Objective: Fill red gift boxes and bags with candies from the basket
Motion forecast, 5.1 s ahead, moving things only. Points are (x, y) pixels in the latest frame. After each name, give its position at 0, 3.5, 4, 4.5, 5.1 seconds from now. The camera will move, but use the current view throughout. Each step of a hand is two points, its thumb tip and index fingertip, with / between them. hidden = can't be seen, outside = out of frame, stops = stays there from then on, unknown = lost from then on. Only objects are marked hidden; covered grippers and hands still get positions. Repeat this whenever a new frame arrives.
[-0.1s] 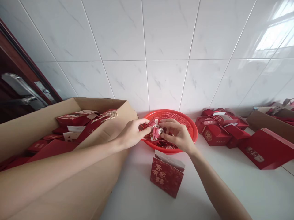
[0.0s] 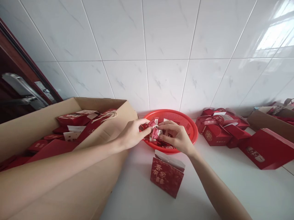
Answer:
handful of red and white wrapped candies: (154, 130) (153, 127) (153, 129) (153, 129) (161, 140)
left hand: (153, 127)/(153, 129) (154, 123)/(154, 124) (155, 124)/(155, 127) (155, 125)/(154, 126) (163, 135)/(163, 136)
right hand: (159, 136)/(157, 129) (174, 127)/(168, 121) (172, 125)/(164, 126) unknown

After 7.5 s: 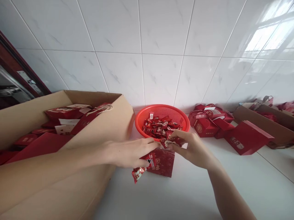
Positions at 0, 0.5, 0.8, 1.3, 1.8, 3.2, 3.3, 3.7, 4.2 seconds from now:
red floral gift bag with gold characters: (163, 163) (161, 161) (160, 163) (146, 158) (148, 159) (157, 159) (156, 158) (155, 156) (155, 161)
handful of red and white wrapped candies: (144, 167) (139, 172) (137, 172) (153, 150) (152, 146) (149, 148) (151, 147) (164, 131) (155, 145)
left hand: (151, 163)/(163, 154) (144, 171)/(150, 174) (142, 171)/(145, 173) (158, 147)/(157, 148) (159, 144)/(153, 144) (161, 138)/(151, 142) (160, 137)/(152, 141) (151, 139)/(155, 142) (152, 157)/(152, 144)
right hand: (169, 144)/(171, 146) (164, 148)/(168, 150) (164, 148)/(164, 151) (152, 155)/(156, 150) (152, 156)/(159, 161) (152, 148)/(161, 152) (154, 145)/(162, 150) (168, 131)/(172, 133) (161, 142)/(160, 144)

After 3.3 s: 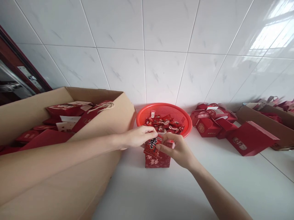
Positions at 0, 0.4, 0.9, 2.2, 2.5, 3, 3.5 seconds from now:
red floral gift bag with gold characters: (158, 158) (157, 156) (157, 160) (159, 155) (164, 149) (166, 155) (166, 151)
handful of red and white wrapped candies: (153, 146) (167, 130) (157, 144) hidden hidden hidden hidden
left hand: (162, 136)/(154, 140) (153, 139)/(157, 141) (153, 156)/(154, 143) (149, 143)/(149, 145) (160, 128)/(159, 133) (160, 126)/(163, 124) (158, 133)/(159, 134)
right hand: (156, 144)/(164, 149) (171, 130)/(174, 133) (163, 142)/(162, 143) (167, 142)/(170, 145) (175, 130)/(173, 129) (179, 134)/(172, 128) (176, 133)/(171, 123)

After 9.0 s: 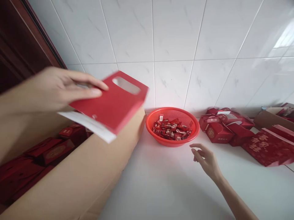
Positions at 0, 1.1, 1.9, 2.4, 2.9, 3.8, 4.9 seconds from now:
plain red gift bag with window: hidden (163, 158) (164, 163) stops
right hand: (192, 148)/(190, 148) (170, 171)/(171, 155) (173, 124)/(171, 124) (168, 134)/(161, 131) (161, 122)/(160, 122) (167, 122)/(164, 118) (172, 133)/(167, 133)

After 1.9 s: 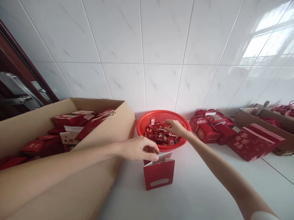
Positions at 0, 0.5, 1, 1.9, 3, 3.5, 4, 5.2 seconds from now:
handful of red candy packets: hidden hidden hidden hidden hidden (149, 125) (141, 127) (143, 120)
left hand: (159, 158)/(158, 158) (153, 129)/(151, 138) (151, 128)/(149, 136) (150, 129)/(148, 137) (149, 130)/(147, 137) (149, 126)/(148, 128) (143, 125)/(140, 127) (145, 120)/(143, 118)
right hand: (166, 128)/(164, 127) (161, 138)/(153, 135) (153, 126)/(152, 126) (159, 126)/(157, 122) (165, 137)/(160, 137) (150, 119)/(146, 119) (154, 127)/(152, 128) (145, 110)/(146, 116)

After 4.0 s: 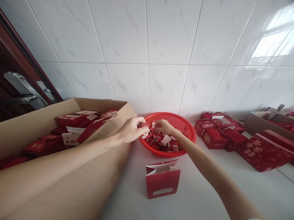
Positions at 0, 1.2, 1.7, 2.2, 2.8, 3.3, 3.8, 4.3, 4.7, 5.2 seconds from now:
plain red gift bag with window: (163, 181) (163, 181) (163, 181) (163, 181) (163, 181) (163, 181) (168, 180) (160, 173) (159, 172) (164, 177)
handful of red candy packets: (145, 131) (147, 123) (147, 125) (148, 125) (159, 134) (162, 141) (149, 187) (153, 164) (150, 166) (147, 168)
red candy with gold lettering: hidden hidden hidden hidden hidden hidden (175, 145) (172, 147) (166, 143) (164, 146)
left hand: (147, 129)/(144, 131) (150, 124)/(147, 121) (149, 125)/(145, 128) (149, 127)/(146, 129) (161, 133)/(158, 136) (166, 147)/(164, 142) (148, 190)/(136, 176) (150, 170)/(141, 168) unknown
right hand: (158, 130)/(155, 131) (150, 113)/(150, 120) unknown

